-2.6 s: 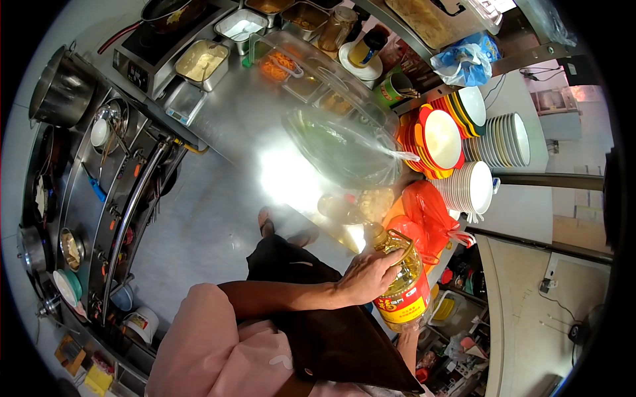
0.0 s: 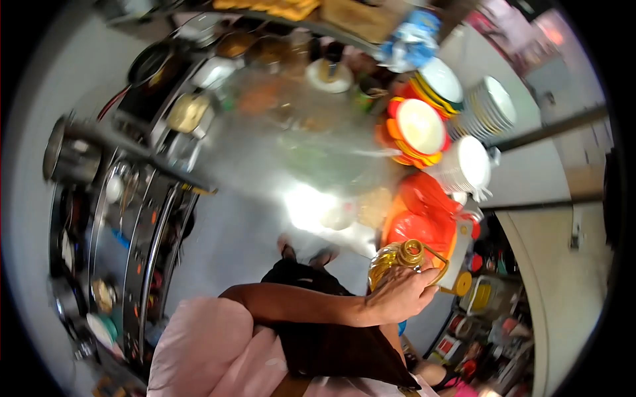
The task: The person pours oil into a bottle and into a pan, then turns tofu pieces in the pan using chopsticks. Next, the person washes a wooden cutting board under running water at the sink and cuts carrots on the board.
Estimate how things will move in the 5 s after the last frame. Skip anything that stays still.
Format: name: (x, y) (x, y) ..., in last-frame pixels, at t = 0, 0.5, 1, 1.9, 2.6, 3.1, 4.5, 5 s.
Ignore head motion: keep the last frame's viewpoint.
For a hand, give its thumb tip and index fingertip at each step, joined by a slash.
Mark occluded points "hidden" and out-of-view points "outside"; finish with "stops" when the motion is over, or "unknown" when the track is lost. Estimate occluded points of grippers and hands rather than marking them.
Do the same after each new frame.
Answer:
large cooking oil jug with handle: (396, 266) (472, 315) (508, 306) (508, 276) (505, 281) (501, 288) (506, 288) (507, 287)
gold oil jug cap: hidden hidden hidden hidden (522, 263) (520, 289) (515, 285) (515, 286)
left hand: (435, 287)/(438, 273) (495, 341)/(494, 334) (516, 322)/(514, 317) (501, 299)/(503, 296) stops

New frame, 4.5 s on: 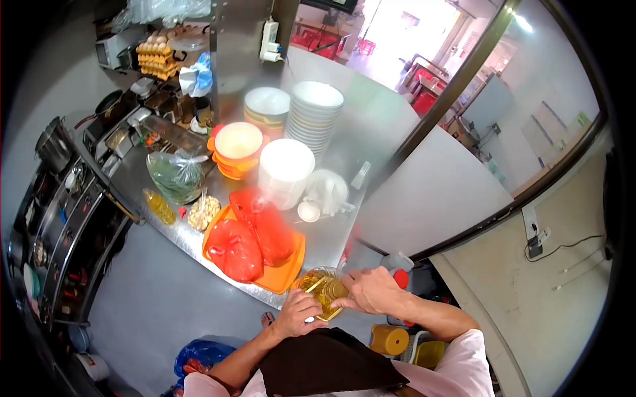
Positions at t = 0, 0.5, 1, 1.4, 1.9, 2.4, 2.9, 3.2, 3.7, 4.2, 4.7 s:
large cooking oil jug with handle: (321, 293) (323, 293) (338, 290) (362, 296) (435, 292) (434, 283) (419, 277) (416, 280) (432, 278) hidden hidden
gold oil jug cap: (337, 289) (338, 290) (346, 289) hidden hidden hidden (430, 280) (430, 279) hidden hidden hidden
left hand: (327, 324)/(320, 313) (330, 325)/(323, 314) (337, 321)/(318, 296) (344, 332)/(317, 293) (388, 304)/(378, 286) (409, 309)/(403, 303) (385, 297)/(383, 292) (384, 290)/(383, 286) (384, 284)/(384, 281) (388, 288)/(388, 283) (394, 285)/(394, 278)
right hand: (341, 303)/(354, 284) (341, 300)/(350, 284) (326, 319)/(328, 306) (366, 307)/(370, 304) (440, 292)/(440, 296) (439, 283)/(439, 287) (433, 280)/(432, 282) (436, 275)/(436, 277) (448, 276)/(447, 276) (422, 284)/(422, 284) (432, 283)/(430, 284)

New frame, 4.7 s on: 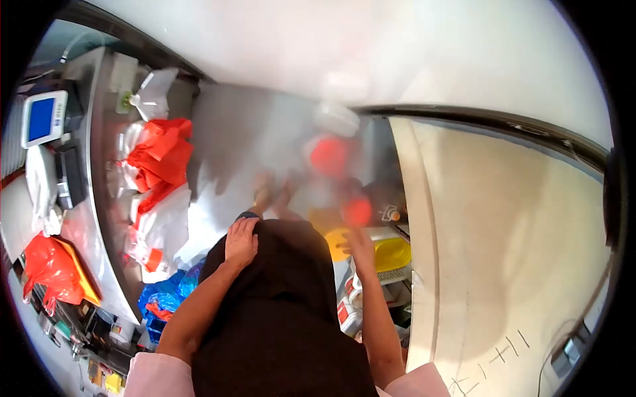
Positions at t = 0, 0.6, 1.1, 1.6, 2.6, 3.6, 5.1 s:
left hand: (255, 236)/(255, 219) (205, 249)/(198, 229) (209, 234)/(204, 218) (209, 220)/(208, 208) (212, 235)/(213, 225) (211, 243)/(210, 229) (152, 363)/(150, 360)
right hand: (348, 234)/(349, 225) (377, 261)/(379, 250) (400, 280)/(402, 269) (389, 302)/(391, 291) (380, 309)/(382, 299) (389, 299)/(387, 292) (39, 307)/(41, 306)

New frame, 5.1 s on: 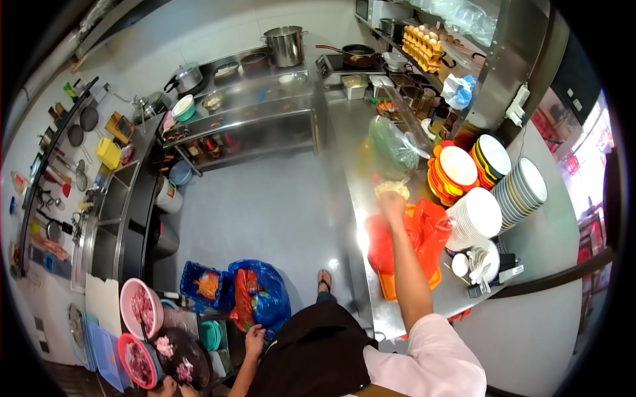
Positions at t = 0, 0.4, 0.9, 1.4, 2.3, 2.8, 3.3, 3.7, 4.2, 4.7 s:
clear squeeze bottle of yellow oil: hidden (365, 161) (369, 165) (340, 123) (254, 79) (236, 72) (220, 77) (217, 76) (221, 75) (231, 68)
red nozzle cap: hidden hidden (377, 140) (327, 83) (243, 52) (228, 47) (209, 56) (212, 63) (215, 62) (219, 63)
left hand: (264, 330)/(261, 324) (301, 214)/(299, 205) (367, 159)/(366, 140) (329, 113)/(331, 100) (248, 72)/(243, 65) (233, 64)/(228, 59) (213, 70)/(210, 65) (210, 69)/(207, 66) (213, 65)/(209, 63) (194, 98)/(190, 100)
right hand: (383, 195)/(379, 197) (376, 169)/(379, 176) (374, 140)/(380, 140) (326, 86)/(329, 82) (240, 53)/(247, 51) (227, 48)/(232, 47) (209, 56)/(211, 54) (209, 69)/(212, 67) (213, 70)/(218, 67) (227, 64)/(229, 60)

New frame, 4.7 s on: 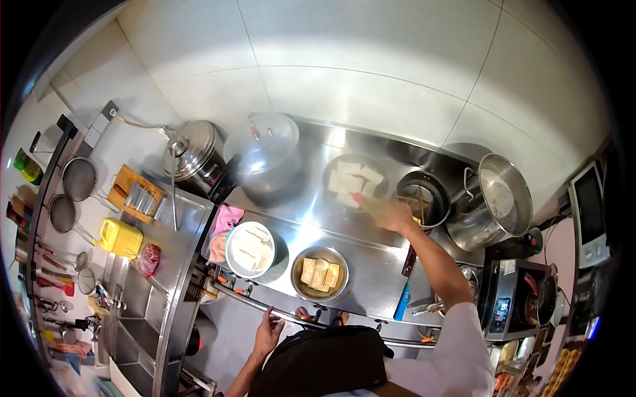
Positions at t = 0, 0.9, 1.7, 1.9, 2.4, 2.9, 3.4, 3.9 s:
clear squeeze bottle of yellow oil: (376, 207) (396, 192) (375, 192) (368, 185) (365, 184) (323, 223) (187, 296) (158, 245)
red nozzle cap: (357, 198) (370, 185) (355, 166) (349, 165) (345, 165) (298, 187) (156, 290) (143, 237)
left hand: (283, 323)/(272, 308) (277, 343)/(263, 331) (275, 350)/(259, 339) (270, 358)/(253, 348) (278, 360)/(262, 351) (273, 324)/(259, 306) (199, 299)/(183, 287) (164, 246)/(152, 243)
right hand: (379, 222)/(384, 203) (393, 203)/(397, 191) (361, 189)/(373, 184) (355, 183)/(365, 177) (353, 183)/(362, 177) (313, 229)/(319, 208) (183, 304)/(180, 284) (228, 300)/(231, 300)

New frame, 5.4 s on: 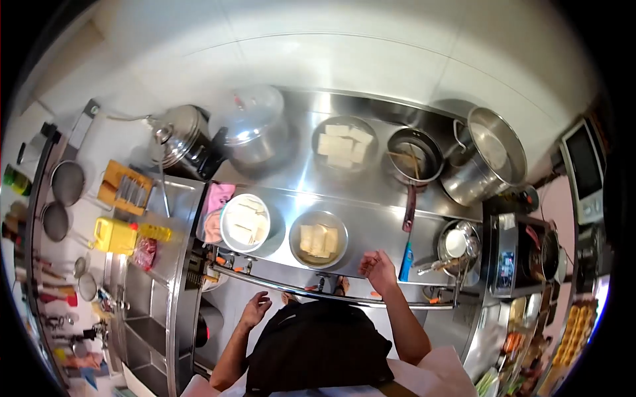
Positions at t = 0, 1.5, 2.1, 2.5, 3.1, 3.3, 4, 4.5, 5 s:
left hand: (270, 302)/(266, 293) (166, 368)/(167, 368) (128, 329)/(127, 328) (104, 310)/(108, 314) (146, 304)/(152, 303) (146, 313)/(154, 307) (152, 309)/(157, 305) (135, 312)/(133, 305) (137, 308)/(140, 302)
right hand: (383, 249)/(367, 255) (86, 246)/(93, 257) (85, 243)/(90, 251) (107, 279)/(111, 287) (136, 308)/(142, 309) (136, 314)/(143, 316) (145, 318)/(143, 316) (135, 304)/(136, 307) (127, 317)/(132, 315)

